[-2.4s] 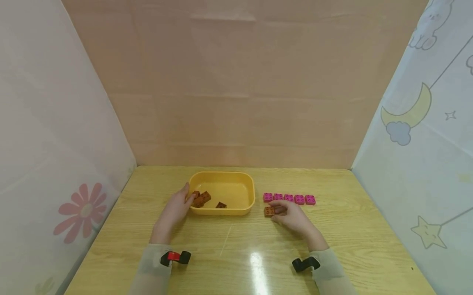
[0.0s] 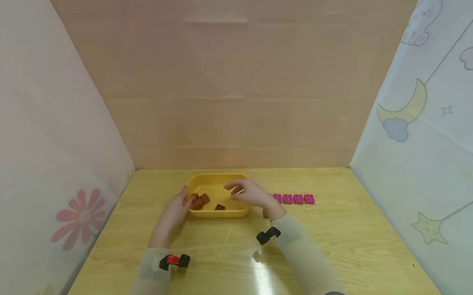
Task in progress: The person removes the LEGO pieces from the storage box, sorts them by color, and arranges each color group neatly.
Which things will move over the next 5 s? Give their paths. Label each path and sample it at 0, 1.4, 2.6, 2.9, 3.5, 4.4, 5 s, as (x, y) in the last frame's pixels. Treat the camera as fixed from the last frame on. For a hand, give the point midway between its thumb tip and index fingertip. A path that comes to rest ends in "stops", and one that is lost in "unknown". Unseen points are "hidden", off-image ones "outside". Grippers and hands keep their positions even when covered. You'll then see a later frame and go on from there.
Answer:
brown LEGO brick: (220, 207) (218, 208) (215, 207) (214, 206) (215, 193) (227, 183) (244, 185)

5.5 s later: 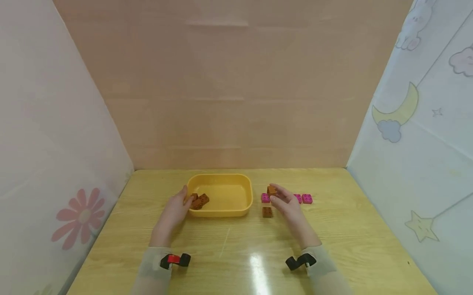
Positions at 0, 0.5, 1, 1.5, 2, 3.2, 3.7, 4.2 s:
brown LEGO brick: (272, 189) (276, 195) (276, 203) (280, 211) stops
right hand: (273, 193) (278, 197) (279, 206) (284, 215) (282, 216) stops

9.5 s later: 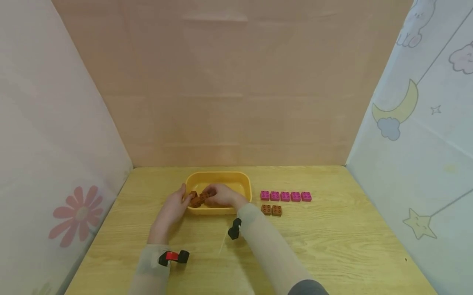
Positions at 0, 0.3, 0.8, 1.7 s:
brown LEGO brick: (204, 196) (205, 196) (209, 198) (223, 185)
right hand: (206, 200) (206, 200) (211, 200) (225, 186)

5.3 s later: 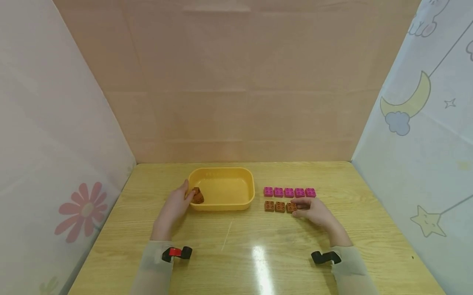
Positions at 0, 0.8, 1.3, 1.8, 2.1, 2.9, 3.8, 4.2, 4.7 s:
right hand: (296, 210) (300, 205) (280, 199) (255, 198) (239, 194) (208, 192) (205, 199) stops

